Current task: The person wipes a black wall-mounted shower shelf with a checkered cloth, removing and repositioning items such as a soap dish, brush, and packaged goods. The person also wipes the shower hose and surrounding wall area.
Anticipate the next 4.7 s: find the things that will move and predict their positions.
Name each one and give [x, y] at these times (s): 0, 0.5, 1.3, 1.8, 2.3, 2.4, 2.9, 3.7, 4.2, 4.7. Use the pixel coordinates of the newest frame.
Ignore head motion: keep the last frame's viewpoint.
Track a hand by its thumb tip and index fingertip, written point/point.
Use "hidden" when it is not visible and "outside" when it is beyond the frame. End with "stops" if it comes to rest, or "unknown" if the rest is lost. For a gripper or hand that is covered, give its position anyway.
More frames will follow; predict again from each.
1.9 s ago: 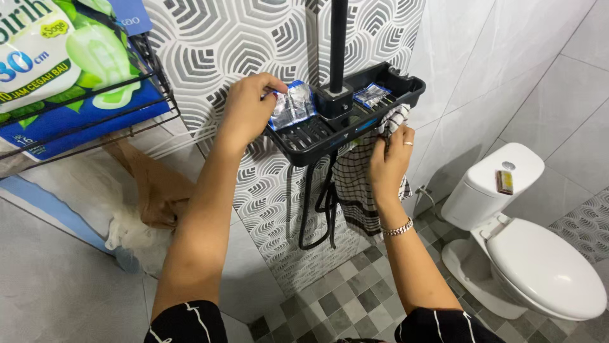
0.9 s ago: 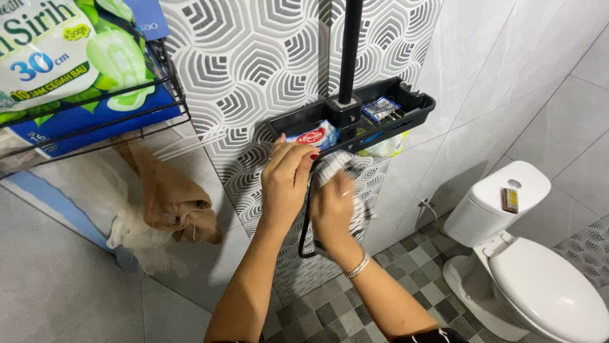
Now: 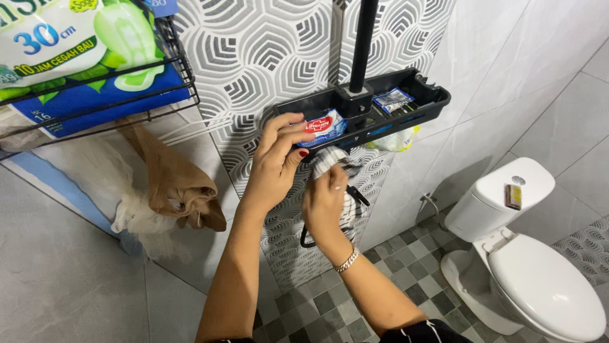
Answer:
black and white checkered cloth: [339, 189] [342, 194] [324, 195] [334, 203] [343, 207] [323, 206] [329, 202] [333, 186] [354, 190] [383, 154]
left hand: [308, 149]/[311, 138] [305, 149]/[305, 144] [307, 150]/[306, 144] [307, 147]/[305, 145] [307, 150]/[306, 145] [306, 150]/[306, 145] [306, 148]/[305, 144] stops
right hand: [313, 181]/[322, 167] [321, 181]/[325, 164] [326, 186]/[326, 165] [312, 189]/[315, 171] [315, 191]/[318, 171] [321, 187]/[326, 166] [327, 183]/[329, 163] [349, 160]/[353, 140] [370, 146]/[369, 124] [387, 140]/[390, 118]

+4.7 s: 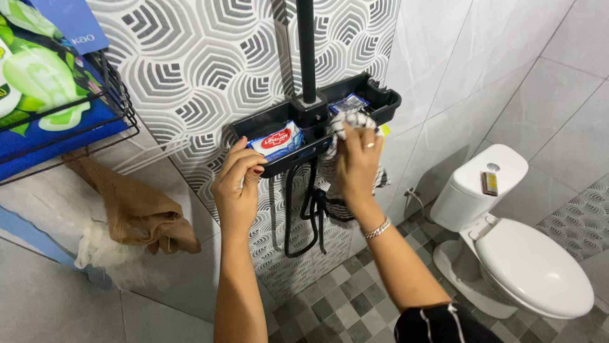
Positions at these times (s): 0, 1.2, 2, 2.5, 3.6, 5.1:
black and white checkered cloth: [347, 157] [401, 132] [398, 152] [394, 155] [404, 145] [411, 155]
left hand: [262, 161]/[261, 160] [262, 162]/[261, 158] [280, 163]/[277, 153] [271, 160]/[269, 150] stops
right hand: [350, 143]/[348, 122] [405, 65]/[404, 54] [373, 89]/[378, 82] [386, 83]/[382, 87] [391, 88]/[381, 84] [405, 106]/[397, 99]

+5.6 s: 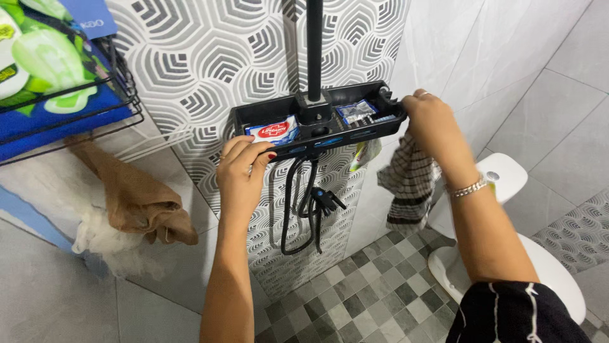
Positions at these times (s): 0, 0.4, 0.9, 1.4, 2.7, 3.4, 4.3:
black and white checkered cloth: [411, 176] [400, 157] [417, 164] [407, 150] [400, 154] [416, 149] [411, 161]
right hand: [413, 114]/[407, 106] [401, 97]/[396, 95] [409, 95]/[403, 93] [399, 98]/[393, 97] [399, 99]/[396, 98] [419, 94]/[408, 87] [365, 85]/[362, 81]

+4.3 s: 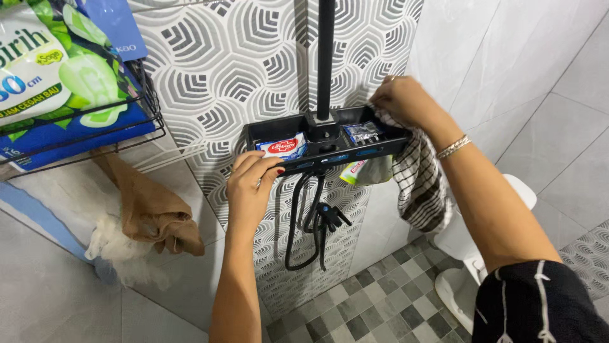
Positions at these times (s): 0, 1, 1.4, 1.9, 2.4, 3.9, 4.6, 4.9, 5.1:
black and white checkered cloth: [419, 176] [396, 131] [390, 110] [387, 108] [379, 114] [444, 183] [217, 155] [229, 140] [242, 172]
left hand: [281, 171]/[279, 162] [280, 171]/[279, 161] [281, 172]/[279, 163] [280, 171]/[277, 163] [282, 174]/[279, 164] [293, 170]/[287, 154] [253, 97]/[236, 70] [302, 117]/[303, 109] [285, 125]/[306, 113]
right hand: [373, 103]/[370, 100] [337, 106]/[335, 101] [341, 120]/[334, 114] [332, 132]/[324, 124] [311, 133]/[304, 122] [430, 108]/[435, 106] [344, 131]/[348, 134] [340, 138]/[345, 141] [343, 138]/[348, 142]

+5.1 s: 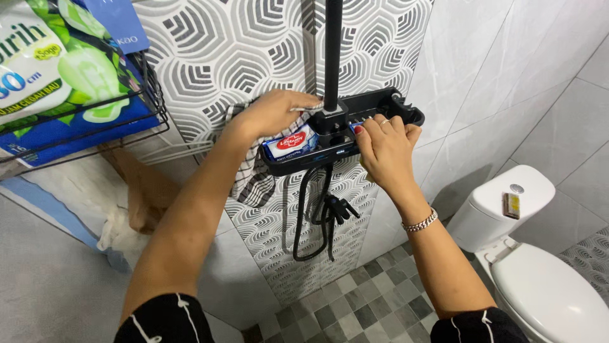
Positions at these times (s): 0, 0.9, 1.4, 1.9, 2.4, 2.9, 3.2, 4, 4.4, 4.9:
black and white checkered cloth: [253, 162] [259, 155] [249, 147] [254, 132] [259, 137] [264, 131] [262, 131] [260, 128] [254, 148] [263, 133]
left hand: [298, 114]/[319, 102] [307, 103]/[324, 96] [299, 111]/[321, 107] [316, 120]/[325, 115] [328, 127]/[340, 127] [339, 123]/[341, 111] [335, 120]/[336, 115] [336, 115]/[338, 111] [303, 122]/[317, 114] [345, 107]/[343, 102]

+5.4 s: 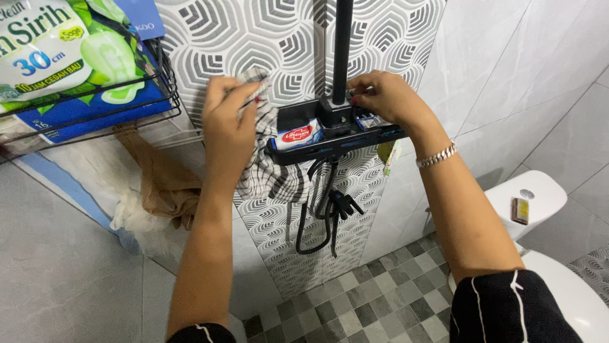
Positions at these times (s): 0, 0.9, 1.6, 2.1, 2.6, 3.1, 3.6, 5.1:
black and white checkered cloth: [266, 152] [325, 228] [325, 250] [343, 242] [367, 149] [377, 155] [357, 176] [367, 169]
left hand: [253, 105]/[255, 87] [331, 241]/[320, 219] [317, 218]/[319, 213] [319, 246]/[313, 234] [282, 161]/[270, 138] [282, 153]/[279, 142] [293, 161]/[281, 147] [294, 161]/[282, 148]
right hand: [356, 97]/[353, 84] [332, 203]/[328, 203] [344, 253]/[332, 238] [352, 228]/[345, 212] [356, 155]/[375, 132] [365, 162]/[379, 153] [364, 160]/[380, 147] [387, 144]/[405, 122]

